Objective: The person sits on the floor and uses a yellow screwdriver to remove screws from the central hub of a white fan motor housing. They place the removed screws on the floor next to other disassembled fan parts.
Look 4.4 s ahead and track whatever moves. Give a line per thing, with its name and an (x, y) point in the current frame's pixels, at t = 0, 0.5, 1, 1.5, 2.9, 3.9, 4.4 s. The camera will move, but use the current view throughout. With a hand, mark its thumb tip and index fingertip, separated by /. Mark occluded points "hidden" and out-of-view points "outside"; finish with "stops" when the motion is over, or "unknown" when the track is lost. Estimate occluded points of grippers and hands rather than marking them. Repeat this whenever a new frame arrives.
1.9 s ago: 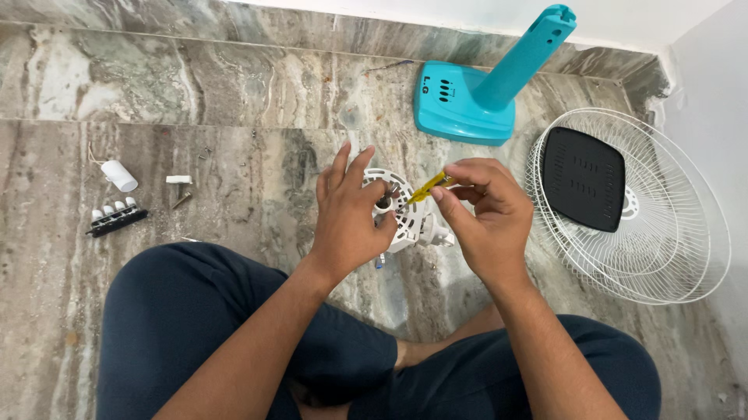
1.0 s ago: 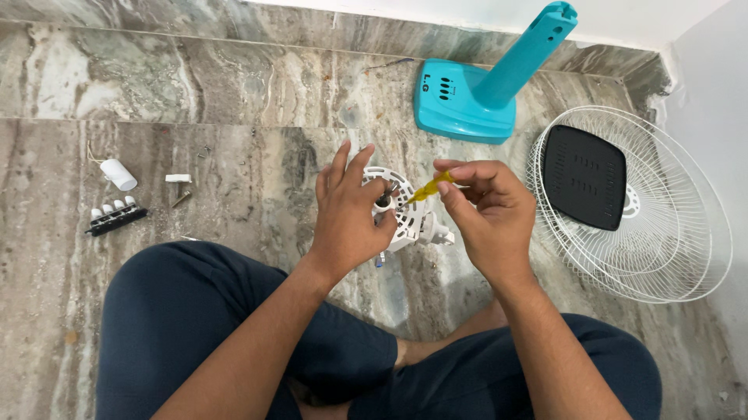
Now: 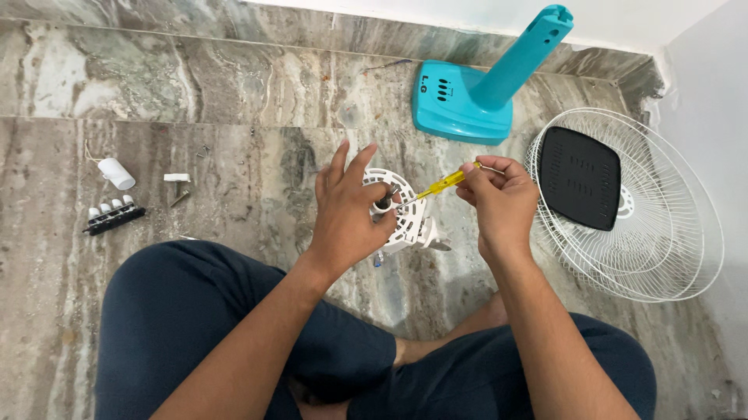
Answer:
right hand: (469, 165)/(475, 160) (470, 169)/(475, 167) (469, 172)/(475, 172) (471, 171)/(475, 170) (466, 174)/(469, 172) (451, 179)/(462, 162) (443, 186)/(445, 166)

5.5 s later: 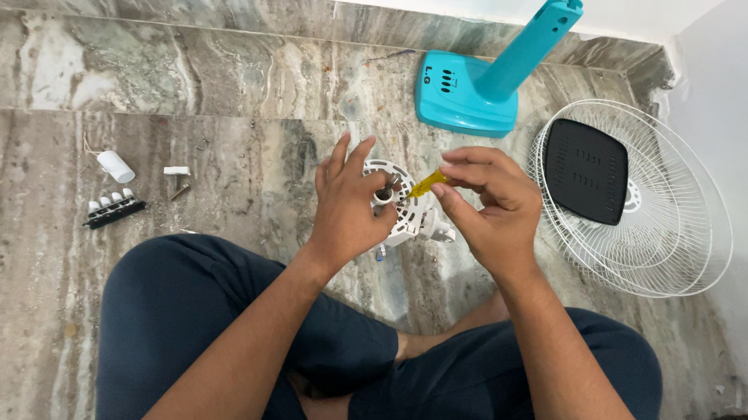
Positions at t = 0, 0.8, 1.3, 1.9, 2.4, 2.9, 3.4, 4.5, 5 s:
left hand: (389, 206)/(388, 194) (382, 208)/(391, 185) (380, 206)/(396, 170) (389, 205)/(390, 189) (392, 197)/(390, 183) (391, 196)/(389, 182) (391, 195)/(389, 182) (391, 194)/(389, 180) (390, 191)/(381, 177)
right hand: (440, 189)/(443, 170) (449, 184)/(450, 166) (442, 187)/(447, 168) (453, 180)/(458, 165) (459, 175)/(457, 161) (456, 175)/(456, 160) (452, 180)/(458, 161) (457, 173)/(462, 156) (459, 172)/(464, 150)

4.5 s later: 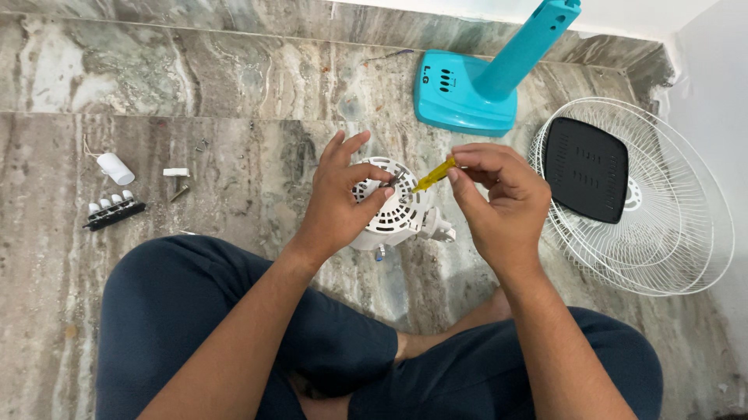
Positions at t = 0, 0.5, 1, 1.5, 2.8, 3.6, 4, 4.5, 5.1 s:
left hand: (388, 194)/(386, 180) (387, 191)/(378, 176) (386, 193)/(401, 189) (397, 208)/(392, 200) (398, 211)/(394, 209) stops
right hand: (453, 172)/(458, 155) (455, 171)/(460, 149) (480, 154)/(485, 142) (483, 154)/(485, 147) (473, 172)/(473, 165) (466, 162)/(468, 148) (466, 161)/(472, 150) (451, 168)/(463, 157) (449, 176)/(451, 153)

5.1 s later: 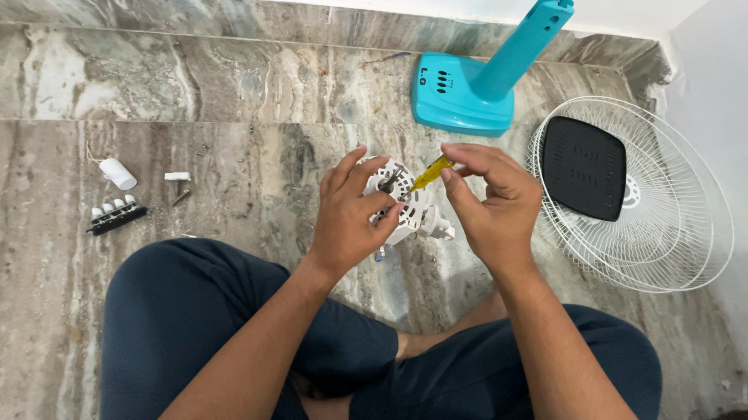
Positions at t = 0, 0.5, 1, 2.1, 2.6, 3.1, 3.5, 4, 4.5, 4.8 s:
yellow screwdriver: (428, 176) (426, 179) (428, 179) (423, 186) (422, 185) (423, 184) (425, 184) (420, 185) (417, 188) (424, 185)
left hand: (398, 210)/(391, 210) (398, 211)/(392, 209) (398, 210)/(392, 209) (401, 195)/(398, 187) (395, 190)/(389, 183) stops
right hand: (445, 174)/(447, 152) (442, 178)/(448, 161) (446, 171)/(450, 157) (439, 180)/(441, 166) (436, 182)/(442, 169) (438, 183)/(442, 169) (439, 183)/(443, 168) (435, 182)/(436, 168) (427, 189)/(435, 172) (447, 179)/(442, 163)

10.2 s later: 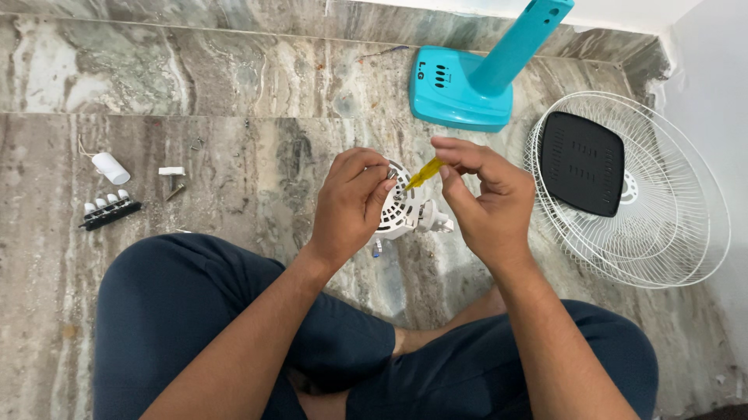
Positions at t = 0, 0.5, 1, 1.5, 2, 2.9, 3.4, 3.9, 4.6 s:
yellow screwdriver: (423, 174) (421, 173) (424, 173) (436, 173) (441, 173) (442, 172) (447, 172) (442, 175) (440, 175)
left hand: (393, 181)/(389, 173) (393, 181)/(388, 177) (393, 180)/(389, 174) (392, 183)/(381, 169) (386, 194)/(385, 192) (383, 202)/(388, 194) (382, 209)/(390, 205) stops
right hand: (443, 170)/(439, 153) (441, 169)/(440, 156) (442, 169)/(445, 144) (460, 153)/(471, 144) (473, 146)/(481, 141) (474, 148)/(477, 146) (479, 149)/(484, 146) (474, 153)/(477, 151) (472, 155)/(476, 155)

